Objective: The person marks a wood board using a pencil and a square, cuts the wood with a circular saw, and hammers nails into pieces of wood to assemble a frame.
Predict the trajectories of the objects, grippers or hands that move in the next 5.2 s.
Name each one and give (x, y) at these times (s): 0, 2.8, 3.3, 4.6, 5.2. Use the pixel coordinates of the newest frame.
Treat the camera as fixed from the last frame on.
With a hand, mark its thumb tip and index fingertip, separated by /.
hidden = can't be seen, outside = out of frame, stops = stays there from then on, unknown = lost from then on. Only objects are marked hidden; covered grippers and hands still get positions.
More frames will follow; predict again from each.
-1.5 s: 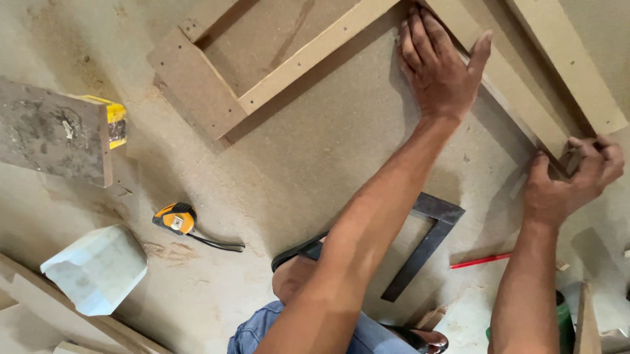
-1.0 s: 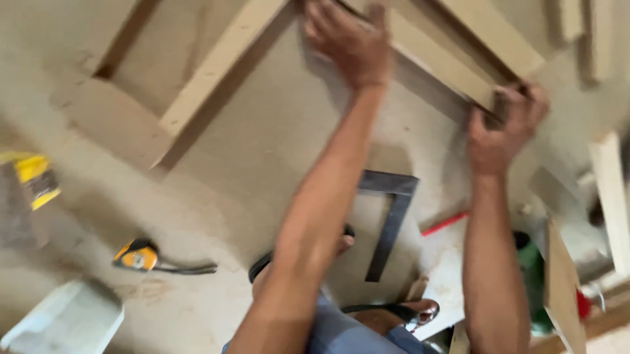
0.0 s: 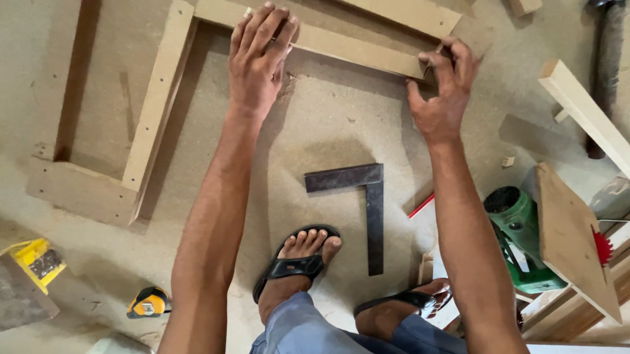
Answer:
narrow wood strip: (313, 39) (335, 45) (317, 39) (236, 214) (246, 225)
right hand: (410, 82)/(425, 59) (410, 84)/(425, 63) (419, 81)/(436, 55) (267, 295)/(257, 259) (298, 306)/(296, 295)

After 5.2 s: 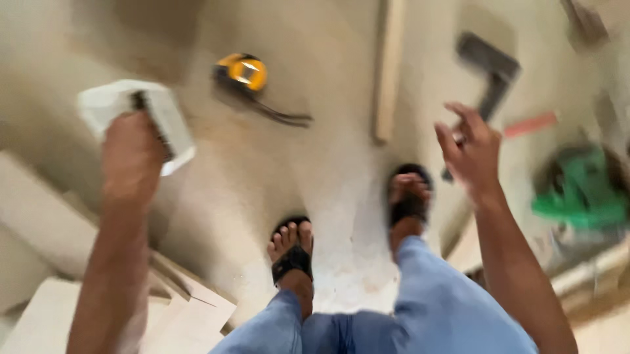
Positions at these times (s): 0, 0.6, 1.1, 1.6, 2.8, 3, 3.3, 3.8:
ball-peen hammer: (603, 139) (603, 139) (603, 139) hidden (425, 73) (406, 75) (405, 75) (397, 73)
handful of nails: (227, 117) (306, 111) (326, 94) (327, 92) (327, 92) (327, 92) (327, 92) hidden
left hand: (152, 132)/(155, 135) (306, 109)/(306, 106) (320, 88)/(317, 80) (338, 88)/(339, 79) (314, 85)/(318, 76) (315, 92)/(321, 82) (325, 114)/(327, 107) (397, 8)/(398, 2)
right hand: (437, 124)/(448, 106) (479, 181)/(483, 174) (541, 121)/(540, 120) unknown

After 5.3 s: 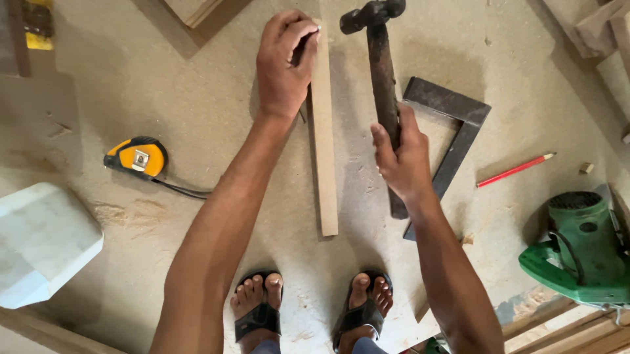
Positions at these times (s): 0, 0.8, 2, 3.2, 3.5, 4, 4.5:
narrow wood strip: (323, 130) (325, 128) (334, 113) stops
ball-peen hammer: (385, 93) (425, 81) (398, 109) (397, 168) (401, 176) (427, 227) (390, 254)
left hand: (317, 37)/(313, 28) (339, 55)/outside (311, 26)/(307, 22) (345, 206)/(344, 199) stops
right hand: (374, 124)/(381, 109) (388, 136)/(409, 116) (376, 127)/(380, 132) (383, 167)/(381, 166) (384, 169)/(384, 170) (413, 264)/(421, 258) (398, 288)/(410, 276)

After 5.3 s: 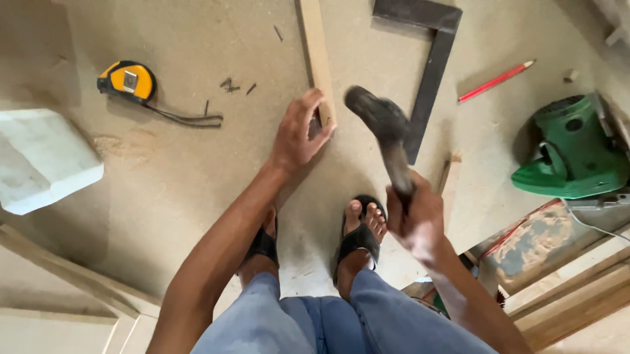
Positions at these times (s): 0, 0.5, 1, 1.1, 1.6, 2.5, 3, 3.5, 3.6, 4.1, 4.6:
narrow wood strip: (317, 54) (316, 58) (321, 70) (324, 71) (325, 64) stops
ball-peen hammer: (392, 148) (392, 154) (374, 125) (375, 104) (369, 82) (367, 80) (367, 73) (367, 63) (367, 64) (366, 62) (371, 50)
small metal nail: hidden hidden hidden hidden hidden (214, 72) (265, 52) outside outside outside outside
left hand: (332, 126)/(321, 97) (336, 130)/(316, 85) (335, 131)/(327, 113) (333, 138)/(325, 121) (227, 88)/(223, 76) (223, 79)/(211, 78) (263, 55)/(256, 50) outside outside outside (317, 3)/outside
right hand: (392, 194)/(403, 185) (387, 191)/(399, 179) (376, 158)/(382, 150) (370, 137)/(377, 137) (355, 89)/(358, 97) (354, 89)/(357, 95) (353, 85)/(356, 92) (353, 82)/(354, 87) (352, 82)/(354, 87) (353, 80)/(353, 86) (363, 80)/(372, 72)

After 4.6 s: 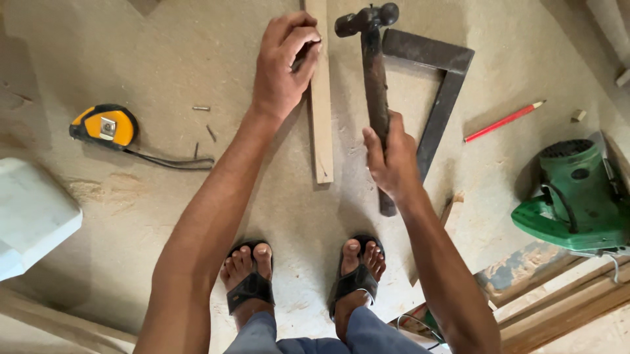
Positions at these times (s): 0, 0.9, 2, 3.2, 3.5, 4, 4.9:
narrow wood strip: (320, 87) (320, 78) (320, 118) stops
ball-peen hammer: (377, 96) (362, 87) (371, 91) (375, 119) (374, 128) (375, 130) (377, 159)
small metal nail: (319, 41) (315, 73) stops
small metal nail: hidden hidden hidden (305, 144) (319, 122) (322, 113) (321, 116)
left hand: (318, 46)/(314, 36) (336, 63)/(302, 4) (273, 149)/(265, 127) (311, 141)/(306, 132) (319, 118)/(317, 113) (320, 111)/(320, 106) (333, 120)/(315, 95)
right hand: (368, 129)/(377, 118) (366, 131)/(382, 115) (354, 105)/(359, 114) (359, 119)/(360, 123) (359, 123)/(359, 128) (359, 122)/(359, 127) (381, 200)/(399, 182)

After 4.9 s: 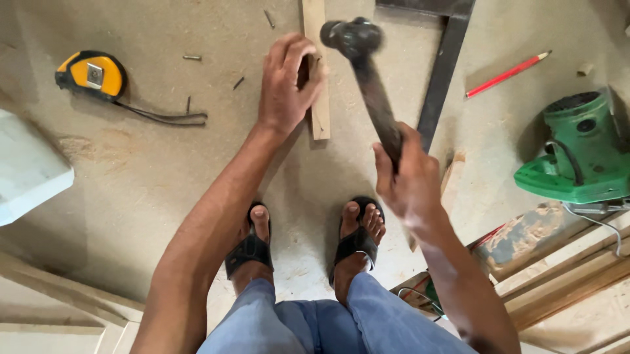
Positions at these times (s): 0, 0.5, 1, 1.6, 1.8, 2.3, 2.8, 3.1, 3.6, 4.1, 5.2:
narrow wood strip: (317, 59) (320, 52) (307, 60) (315, 65) (315, 62) (313, 52) (321, 32) (328, 24) (326, 39) (322, 18) (322, 18)
ball-peen hammer: (377, 103) (390, 83) (366, 88) (439, 106) (353, 66) (361, 9) (399, 33) (431, 69) (396, 73) (381, 128) (394, 106)
small metal nail: (319, 61) (324, 44) (324, 44) (324, 44) (324, 44) (324, 44) (324, 44) (324, 44) (324, 44) (324, 44) hidden
left hand: (331, 70)/(312, 41) (336, 75)/(296, 19) (334, 73)/(293, 21) (329, 106)/(317, 84) (330, 104)/(319, 82) (330, 107)/(317, 84) (336, 58)/(319, 20) (335, 106)/(319, 60) (324, 115)/(324, 98) (325, 102)/(299, 40) (107, 60)/(96, 45)
right hand: (381, 147)/(400, 129) (387, 140)/(396, 133) (366, 122)/(378, 117) (387, 137)/(397, 125) (359, 100)/(376, 92) (358, 16)/(376, 9) (386, 57)/(400, 52) (409, 121)/(423, 114) (386, 111)/(400, 105) (375, 155)/(387, 147) (367, 13)/outside

